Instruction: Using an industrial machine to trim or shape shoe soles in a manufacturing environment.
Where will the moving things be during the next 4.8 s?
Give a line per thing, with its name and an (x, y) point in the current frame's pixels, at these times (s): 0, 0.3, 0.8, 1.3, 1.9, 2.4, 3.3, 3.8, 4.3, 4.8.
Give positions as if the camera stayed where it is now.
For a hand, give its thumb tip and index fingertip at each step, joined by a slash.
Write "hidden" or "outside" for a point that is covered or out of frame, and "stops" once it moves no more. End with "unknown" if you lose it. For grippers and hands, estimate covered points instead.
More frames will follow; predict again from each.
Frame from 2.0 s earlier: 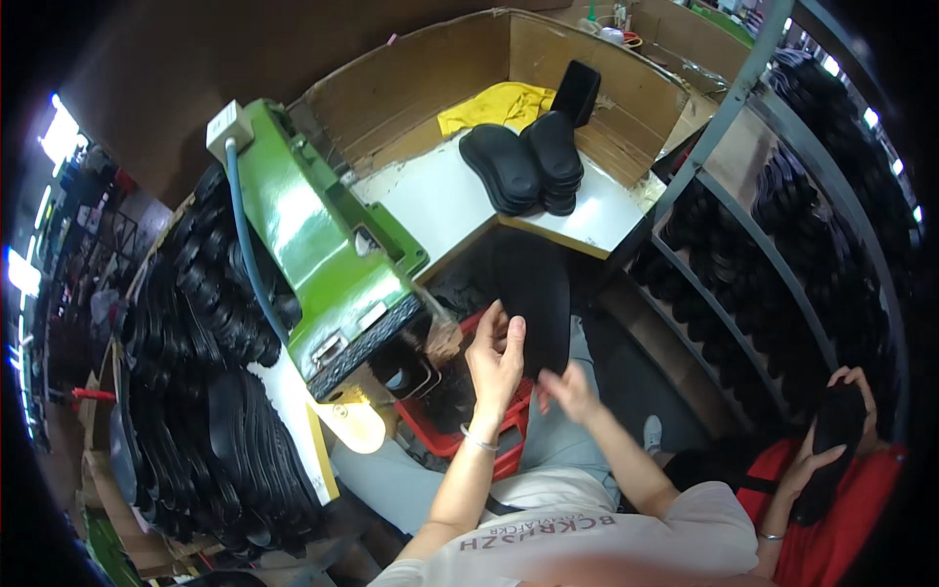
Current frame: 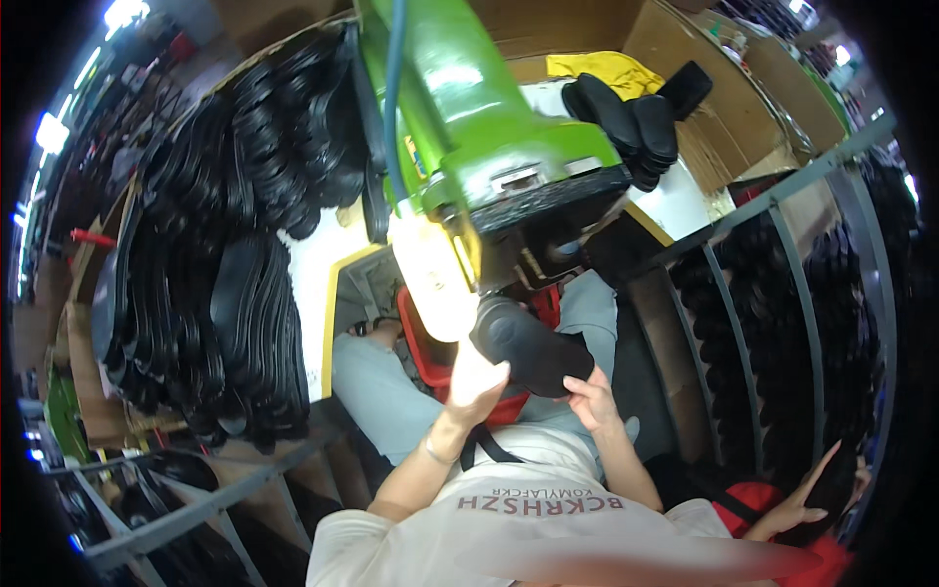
black shoe sole: (531, 349) (540, 350) (542, 361) (586, 325) (443, 354) (536, 344) (506, 342) (530, 317) (483, 367) (538, 359)
left hand: (508, 351)/(501, 317) (535, 311)/(531, 304) (521, 314)/(513, 312) (507, 322)/(496, 314) (398, 364)/(391, 347) (518, 315)/(506, 315) (453, 348)/(433, 333) (480, 336)/(454, 323) (450, 373)/(432, 368) (506, 323)/(498, 318)
right hand: (565, 384)/(563, 353) (534, 410)/(533, 368) (547, 422)/(540, 385) (647, 285)/(654, 261) (531, 302)/(540, 267) (527, 374)/(533, 339) (541, 294)/(549, 274) (574, 280)/(582, 268) (505, 304)/(512, 282) (539, 413)/(535, 387)

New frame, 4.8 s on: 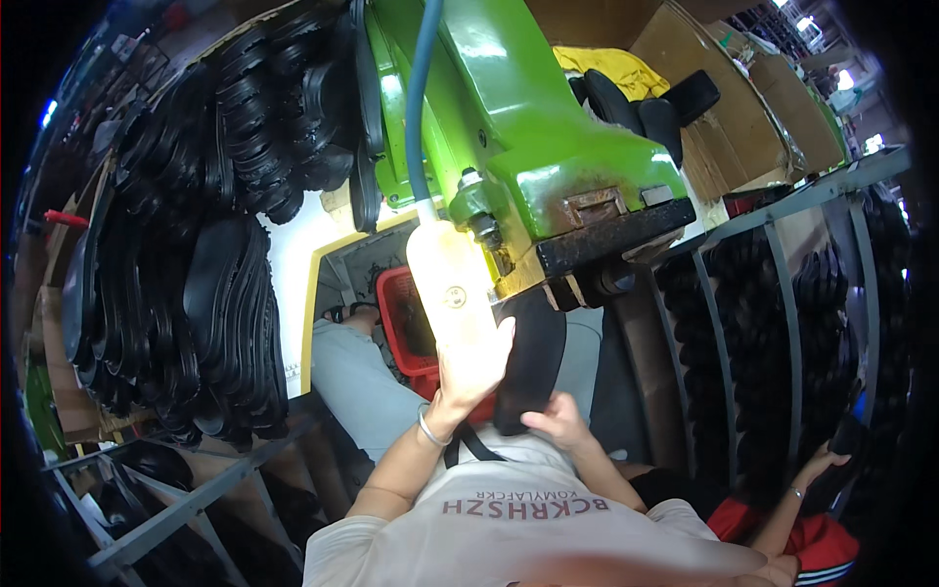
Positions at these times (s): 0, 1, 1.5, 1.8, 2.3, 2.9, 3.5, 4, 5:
black shoe sole: (531, 360) (471, 376) (541, 326) (555, 317) (591, 279) (529, 346) (647, 107) (613, 100) (613, 100)
black shoe sole: hidden hidden hidden hidden hidden hidden hidden (338, 78) (417, 350)
left hand: (501, 322)/(494, 316) (421, 382)/(410, 373) (464, 341)/(452, 325) (503, 326)/(491, 309) (513, 321)/(505, 307) (500, 304)/(482, 323) (537, 333)/(531, 319) (313, 97)/(309, 90) (384, 357)/(361, 349)
right hand: (529, 414)/(525, 386) (490, 322)/(505, 273) (612, 303)/(615, 282) (618, 317)/(613, 300) (614, 329)/(607, 310) (524, 398)/(516, 379) (653, 177)/(648, 158) (630, 196)/(641, 181) (519, 365)/(506, 302)

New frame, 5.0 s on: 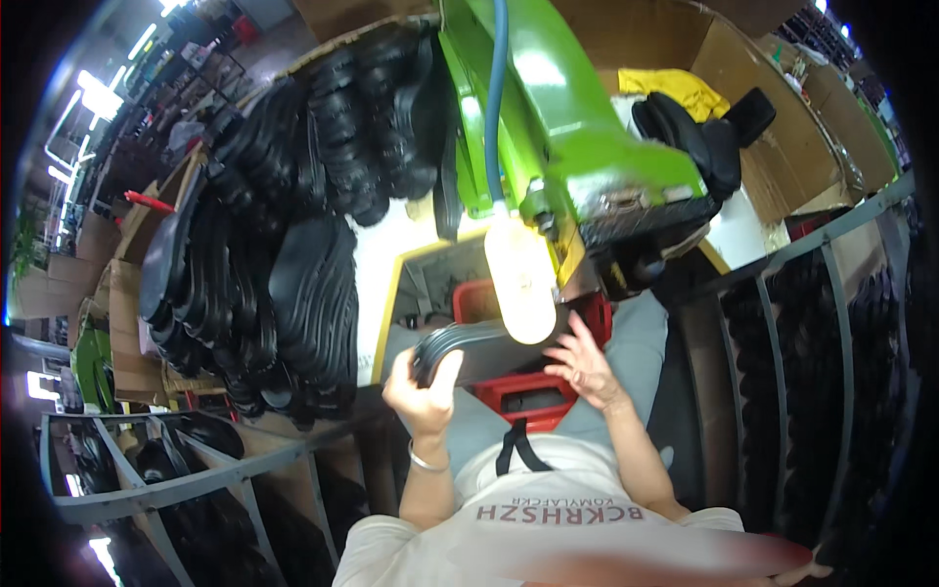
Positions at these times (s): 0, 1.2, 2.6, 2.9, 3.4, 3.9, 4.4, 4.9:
black shoe sole: (484, 349) (584, 393) (517, 380) (580, 361) (618, 366) (595, 383) (615, 375) (606, 348)
left hand: (453, 352)/(433, 344) (570, 343)/(572, 342) (480, 396)/(476, 382) (562, 322)/(555, 318) (565, 342)/(563, 325) (556, 339)/(546, 323) (561, 336)/(555, 333) (548, 355)/(542, 335)
right hand: (578, 376)/(572, 317) (583, 456)/(575, 412) (568, 328)/(578, 288) (570, 371)/(576, 338) (666, 388)/(667, 371) (619, 429)/(618, 406) (652, 414)/(652, 392) (692, 308)/(690, 292)

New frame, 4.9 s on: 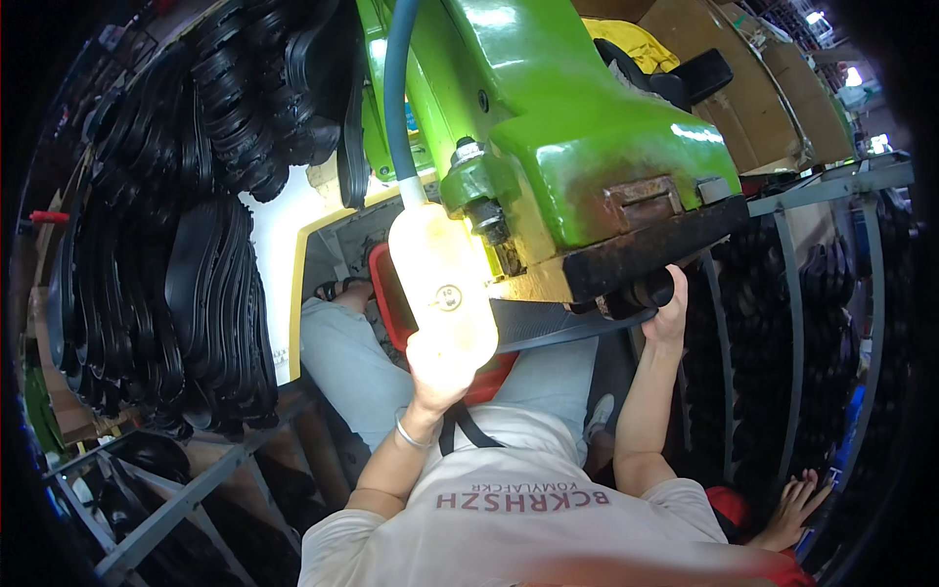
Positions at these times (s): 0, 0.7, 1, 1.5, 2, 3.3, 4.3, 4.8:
black shoe sole: (550, 323) (548, 325) (503, 330) (475, 356) (571, 305) (503, 343) (549, 342) (527, 328)
left hand: (484, 334)/(476, 313) (487, 328)/(465, 305) (418, 331)/(405, 313) (454, 374)/(446, 361) (500, 308)/(488, 293) (477, 329)/(464, 298) (471, 346)/(451, 304) (500, 330)/(494, 309)
right hand: (646, 278)/(643, 259) (642, 287)/(640, 275) (585, 263)/(581, 249) (487, 304)/(501, 267) (665, 268)/(656, 265) (547, 349)/(536, 337) (530, 344)/(544, 325) (529, 326)/(546, 304)

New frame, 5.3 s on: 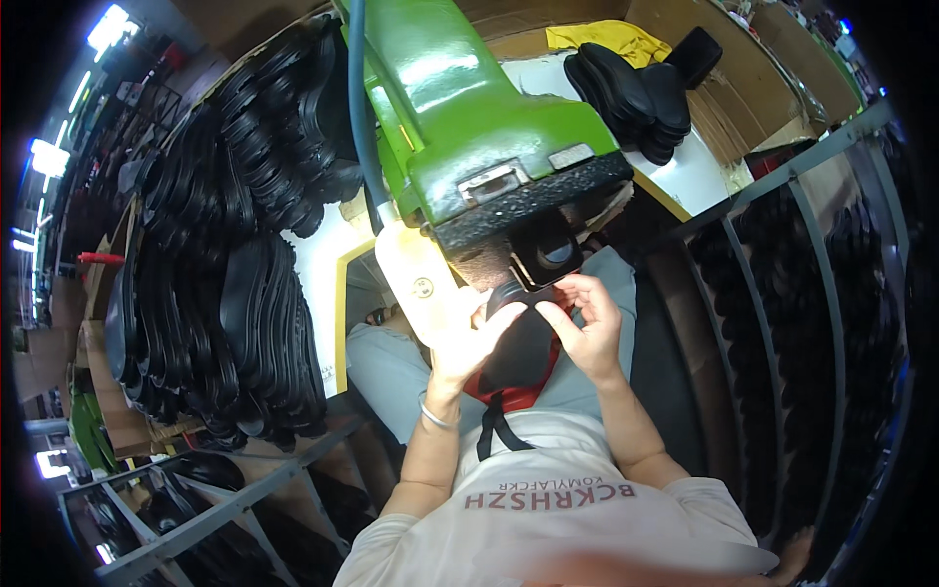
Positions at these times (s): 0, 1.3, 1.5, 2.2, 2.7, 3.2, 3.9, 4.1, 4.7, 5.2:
black shoe sole: (519, 338) (627, 73) stops
black shoe sole: (374, 182) (374, 182) (387, 171) (474, 357) (560, 343) (578, 322) (550, 308) (563, 304) (501, 345) (543, 348)
left hand: (511, 306)/(498, 297) (402, 250)/(378, 235) (411, 211)/(369, 195) (449, 394)/(442, 379) (549, 297)/(544, 299) (513, 317)/(496, 299) (488, 331)/(473, 320) (496, 308)/(483, 302) (466, 391)/(462, 371) (511, 323)/(501, 305)
right hand: (544, 305)/(556, 285) (655, 106)/(669, 111) (640, 147)/(646, 140) (550, 322)/(541, 314) (554, 408)/(546, 367) (639, 318)/(641, 283) (628, 273)/(635, 243) (645, 259)/(657, 231) (530, 293)/(533, 266) (567, 406)/(565, 388)

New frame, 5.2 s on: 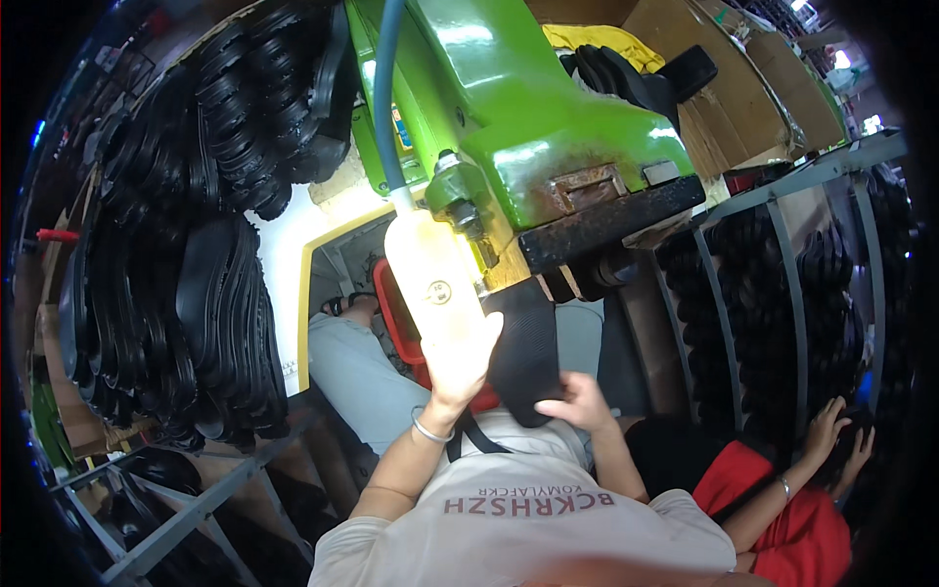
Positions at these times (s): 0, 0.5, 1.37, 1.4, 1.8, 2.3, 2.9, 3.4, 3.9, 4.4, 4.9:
black shoe sole: (522, 349) (550, 317) (511, 344) (514, 343) (513, 356) (374, 341) (614, 282) (727, 105) (680, 120) (670, 109) (670, 109)
black shoe sole: hidden hidden hidden hidden hidden hidden hidden hidden (216, 45) (185, 82) (457, 393)
left hand: (488, 322)/(477, 303) (488, 314)/(476, 292) (499, 387)/(485, 378) (504, 384)/(494, 368) (474, 321)/(465, 319) (316, 328)/(335, 314) (487, 314)/(471, 296) (542, 310)/(544, 311) (272, 104)/(260, 99) (190, 80)/(178, 83) (420, 449)/(402, 406)
right hand: (540, 407)/(537, 389) (629, 259)/(629, 242) (495, 308)/(524, 270) (499, 310)/(529, 277) (501, 305)/(537, 277) (529, 308)/(535, 308) (647, 271)/(641, 267) (680, 117)/(700, 117) (678, 131)/(674, 138) (672, 164)/(671, 163) (535, 292)/(466, 317)

